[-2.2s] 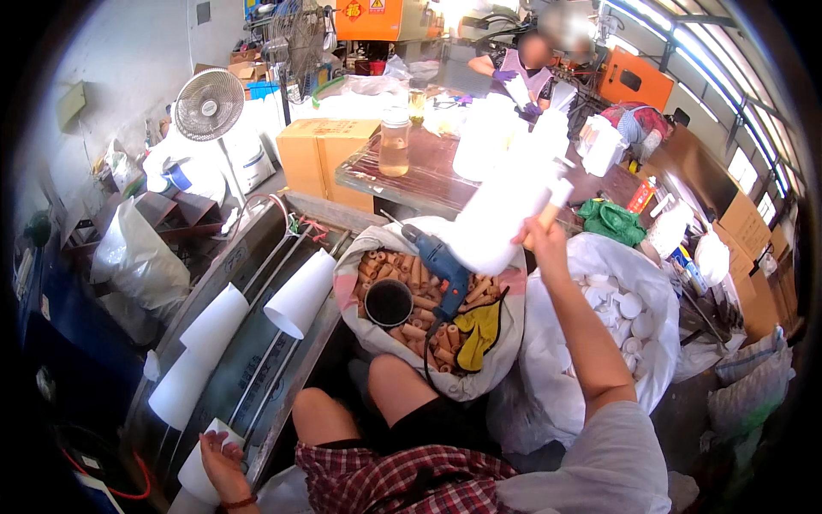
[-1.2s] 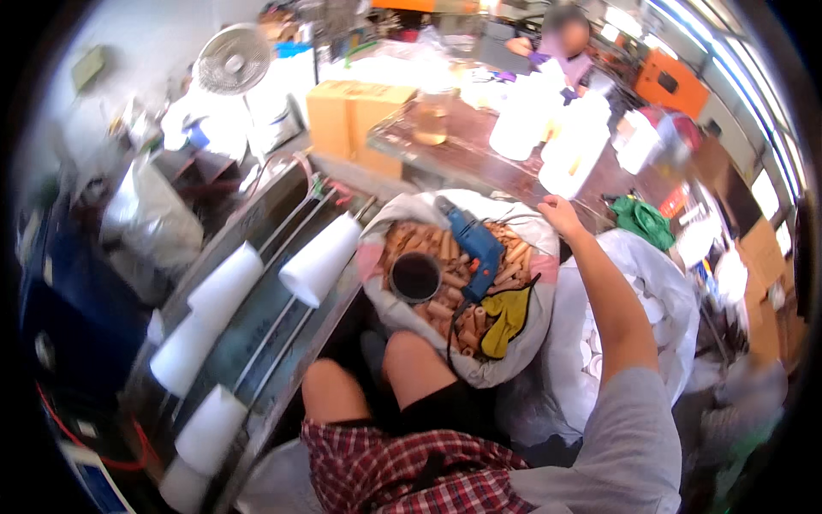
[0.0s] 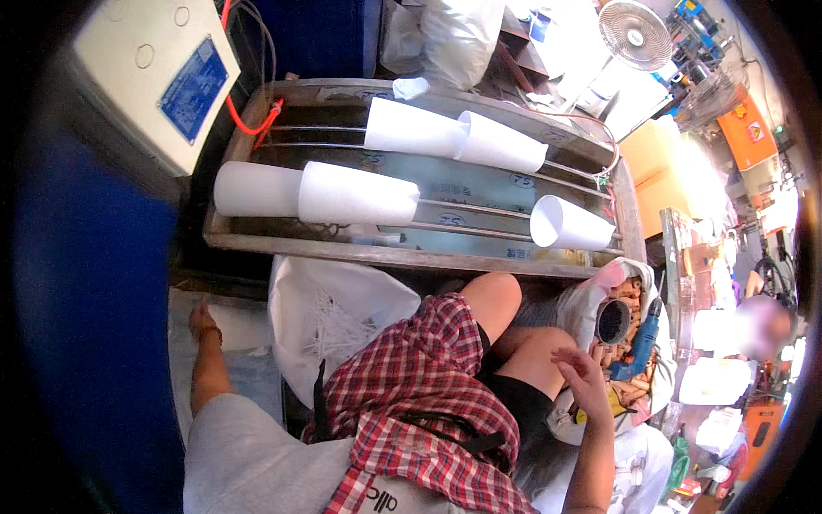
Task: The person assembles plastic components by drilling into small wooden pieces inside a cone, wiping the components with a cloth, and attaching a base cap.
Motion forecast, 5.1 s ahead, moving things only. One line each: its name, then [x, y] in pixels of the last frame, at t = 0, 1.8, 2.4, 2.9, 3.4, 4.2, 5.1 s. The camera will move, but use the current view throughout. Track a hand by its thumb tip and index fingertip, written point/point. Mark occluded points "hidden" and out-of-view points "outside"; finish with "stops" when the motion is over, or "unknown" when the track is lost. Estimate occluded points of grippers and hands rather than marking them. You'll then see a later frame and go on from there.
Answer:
white plastic cone body: [358, 195] [358, 195] [358, 195] [347, 182] [396, 137] [469, 158] [472, 205]
white plastic cone body: hidden [485, 205] [510, 220] stops
yellow and black cloth: [613, 403] [613, 403] [601, 403] [588, 403] [591, 398] [514, 162] [503, 157]
left hand: [215, 300]/[207, 306] [404, 162]/[415, 169] [455, 176]/[449, 192] [391, 192]/[390, 182] [406, 156]/[393, 124] [478, 192]/[454, 158] [391, 184]/[363, 156]
right hand: [561, 365]/[560, 350] [593, 376]/[615, 365] [586, 401]/[592, 400] [610, 421]/[609, 414] [591, 409]/[593, 408] [561, 176]/[549, 163] [492, 165]/[512, 139]

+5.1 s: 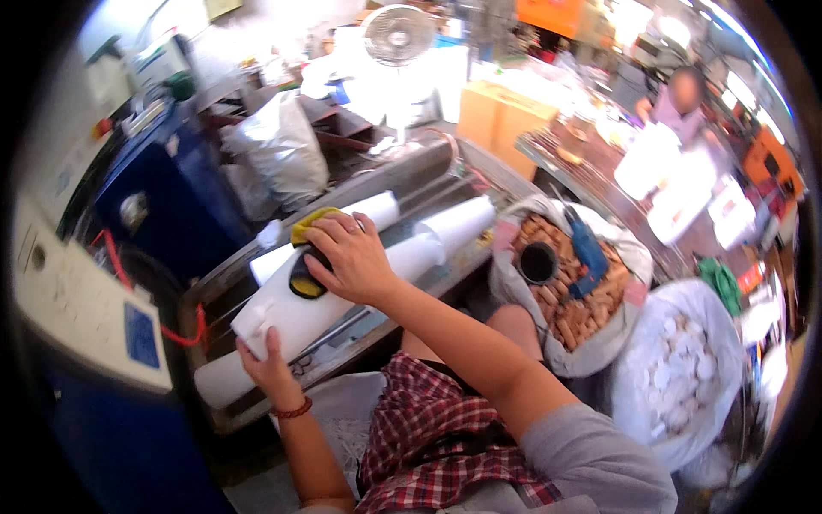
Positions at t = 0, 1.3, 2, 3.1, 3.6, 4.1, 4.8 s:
white plastic cone body: [295, 308] [450, 369] [432, 374] [434, 384] [466, 382] [532, 372] [428, 245]
yellow and black cloth: [311, 253] [579, 320] stops
left hand: [268, 327]/[247, 320] [380, 383]/[345, 351] [417, 374]/[383, 338] [440, 391]/[404, 348] [433, 394]/[404, 353] [427, 368]/[424, 340] [337, 278]/[346, 278]
right hand: [310, 264]/[308, 236] [602, 305]/[602, 299] [431, 359]/[429, 340] [426, 374]/[434, 357] [420, 384]/[413, 369] [642, 383]/[650, 371] [681, 358]/[678, 363]

